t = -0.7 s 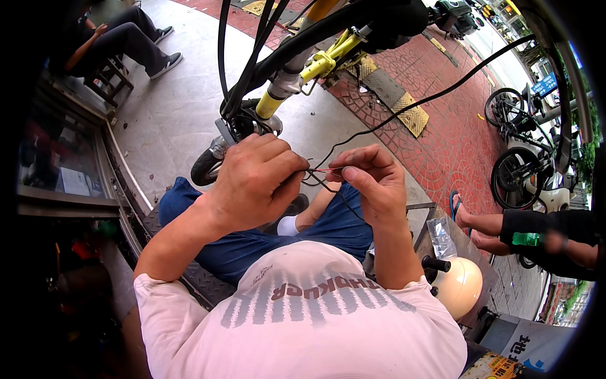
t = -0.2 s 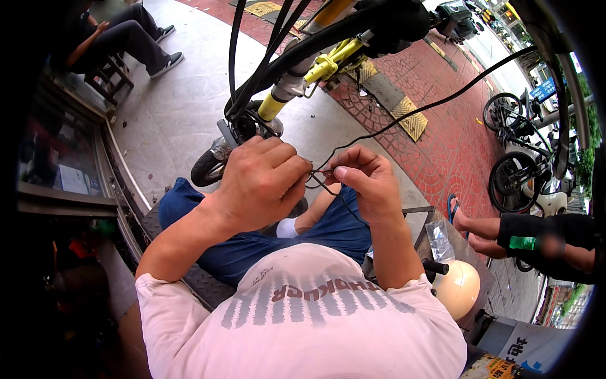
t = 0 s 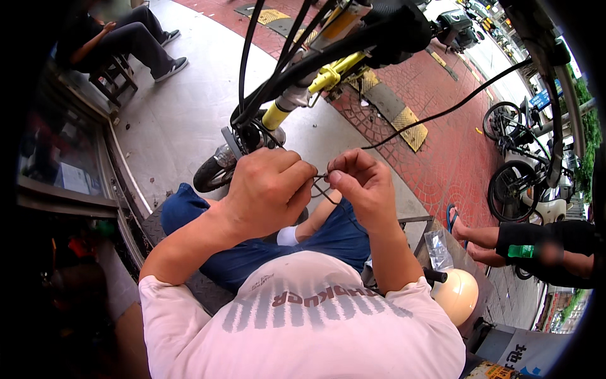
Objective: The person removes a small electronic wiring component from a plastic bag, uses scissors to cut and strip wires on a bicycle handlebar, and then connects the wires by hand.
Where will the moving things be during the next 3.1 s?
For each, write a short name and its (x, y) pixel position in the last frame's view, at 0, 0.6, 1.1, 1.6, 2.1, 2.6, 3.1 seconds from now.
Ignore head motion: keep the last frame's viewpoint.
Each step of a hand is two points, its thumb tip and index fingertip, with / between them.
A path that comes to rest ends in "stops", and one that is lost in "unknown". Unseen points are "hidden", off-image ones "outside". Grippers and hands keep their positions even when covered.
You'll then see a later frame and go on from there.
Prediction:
black handlebar cable: (431, 117) (463, 104) stops
thin black wiring component: (328, 197) (327, 206) (323, 200) (324, 197) (325, 194) (324, 192) (316, 191)
left hand: (305, 181)/(310, 176) (312, 138)/(314, 132) (304, 133)/(301, 125) (303, 136)/(302, 130) (306, 136)/(303, 131) (306, 134)/(303, 128) (296, 123)/(298, 119)
right hand: (334, 176)/(332, 171) (336, 135)/(339, 123) (332, 130)/(334, 115) (325, 135)/(329, 121) (325, 134)/(328, 119) (317, 133)/(322, 127) (320, 129)/(316, 115)

